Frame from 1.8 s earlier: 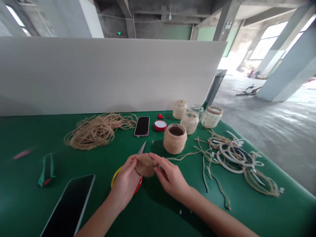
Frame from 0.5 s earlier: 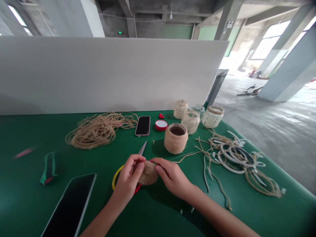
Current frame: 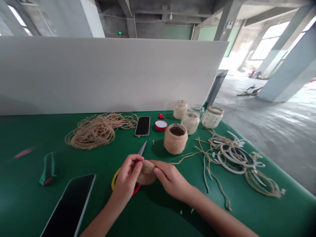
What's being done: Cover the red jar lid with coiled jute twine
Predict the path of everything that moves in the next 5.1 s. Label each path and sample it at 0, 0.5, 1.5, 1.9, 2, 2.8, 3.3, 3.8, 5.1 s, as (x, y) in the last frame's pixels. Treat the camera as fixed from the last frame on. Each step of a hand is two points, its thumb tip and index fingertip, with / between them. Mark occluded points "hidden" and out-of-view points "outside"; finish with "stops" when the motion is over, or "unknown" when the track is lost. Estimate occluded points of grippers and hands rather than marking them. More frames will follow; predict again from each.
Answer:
twine-covered red jar lid: (146, 172) (146, 173) (147, 176) (150, 176) (151, 175) (148, 166) (148, 164) (145, 166) (141, 167)
jute twine strand: (182, 159) (183, 159) (184, 160) (184, 160) (184, 160) (188, 155) (189, 155) (188, 160) (188, 163)
left hand: (141, 161)/(142, 159) (139, 162)/(140, 163) (142, 164)/(145, 163) (147, 168)/(150, 162) (148, 168)/(152, 163) (142, 164)/(145, 162) (141, 163)/(144, 161) (136, 158)/(141, 158) (136, 156)/(138, 154)
right hand: (156, 169)/(146, 163) (156, 173)/(149, 166) (155, 175)/(149, 163) (156, 171)/(150, 163) (157, 171)/(151, 161) (164, 164)/(158, 163) (166, 164)/(160, 165) (165, 169)/(162, 170) (163, 173)/(149, 162)

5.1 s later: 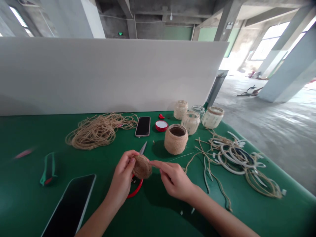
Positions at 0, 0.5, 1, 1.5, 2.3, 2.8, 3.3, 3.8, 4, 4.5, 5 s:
twine-covered red jar lid: (142, 167) (141, 166) (141, 166) (142, 165) (150, 173) (149, 174) (146, 171) (145, 171) (144, 170) (143, 169) (141, 168)
left hand: (136, 156)/(139, 155) (137, 156)/(137, 154) (136, 156)/(136, 153) (137, 157)/(137, 155) (146, 166)/(146, 160) (147, 168)/(149, 161) (142, 164)/(143, 160) (139, 162)/(139, 159) (138, 160)/(138, 158) (137, 160)/(137, 157) (136, 159)/(136, 157)
right hand: (163, 174)/(150, 163) (159, 173)/(150, 158) (160, 172)/(150, 160) (153, 174)/(151, 161) (160, 171)/(151, 166) (158, 171)/(148, 164) (158, 172)/(149, 161) (158, 172)/(149, 162) (158, 175)/(149, 161) (162, 182)/(148, 161) (163, 182)/(147, 162)

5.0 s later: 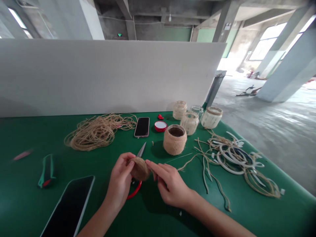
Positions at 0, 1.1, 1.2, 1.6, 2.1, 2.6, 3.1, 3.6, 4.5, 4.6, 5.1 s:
twine-covered red jar lid: (140, 169) (146, 170) (146, 171) (148, 176) (145, 172) (144, 171) (144, 170) (145, 179) (141, 173) stops
left hand: (135, 160)/(134, 158) (138, 163)/(138, 161) (138, 163)/(140, 161) (145, 169)/(148, 166) (139, 163)/(140, 161) (138, 163)/(139, 160) (138, 160)/(138, 159) (143, 164)/(145, 162) (137, 161)/(137, 160) stops
right hand: (161, 183)/(146, 163) (157, 175)/(152, 169) (156, 176)/(151, 170) (156, 176)/(149, 169) (155, 174)/(148, 165) (155, 175)/(149, 167) (153, 177)/(150, 164) (154, 174)/(146, 167) (153, 176)/(147, 163) (152, 176)/(147, 163) (155, 174)/(147, 161)

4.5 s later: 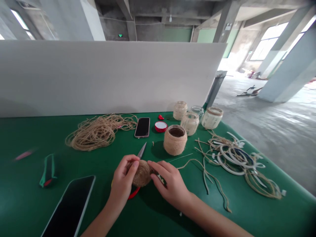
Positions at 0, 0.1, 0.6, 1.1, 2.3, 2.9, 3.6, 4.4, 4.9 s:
twine-covered red jar lid: (141, 173) (141, 173) (141, 173) (146, 172) (146, 168) (149, 172) (145, 169) (146, 169) (147, 171)
jute twine strand: (190, 160) (190, 160) (191, 160) (193, 163) (195, 166) (196, 166) (200, 173) (201, 174) (200, 176)
left hand: (138, 161)/(138, 160) (138, 161)/(138, 160) (137, 162)/(137, 160) (139, 164)/(139, 162) (139, 164)/(141, 160) (147, 170)/(147, 161) (139, 162)/(139, 160) (148, 171)/(147, 163) (144, 167)/(143, 168)

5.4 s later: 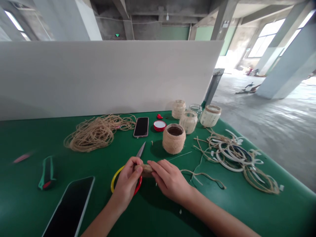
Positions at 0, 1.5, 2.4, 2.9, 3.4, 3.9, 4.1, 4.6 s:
jute twine strand: (198, 174) (191, 172) (192, 174) (192, 173) (191, 173) (187, 170) stops
left hand: (141, 165)/(141, 166) (138, 166)/(139, 162) (138, 164)/(140, 160) (142, 170)/(145, 163) (140, 167)/(143, 163) unknown
right hand: (155, 174)/(147, 163) (159, 169)/(153, 168) (156, 172)/(150, 164) (156, 172)/(150, 167) (153, 174)/(147, 165) stops

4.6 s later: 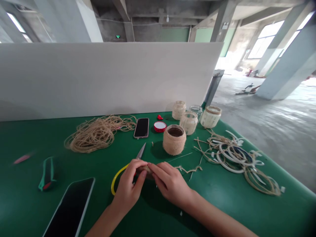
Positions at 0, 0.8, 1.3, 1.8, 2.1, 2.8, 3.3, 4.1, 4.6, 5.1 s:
left hand: (144, 171)/(147, 165) (136, 165)/(137, 162) (145, 173)/(149, 166) (141, 170)/(145, 166) (139, 166)/(141, 163) (144, 171)/(144, 166) (140, 166)/(138, 161) (142, 170)/(144, 163) (142, 170)/(145, 164) (137, 166)/(140, 162)

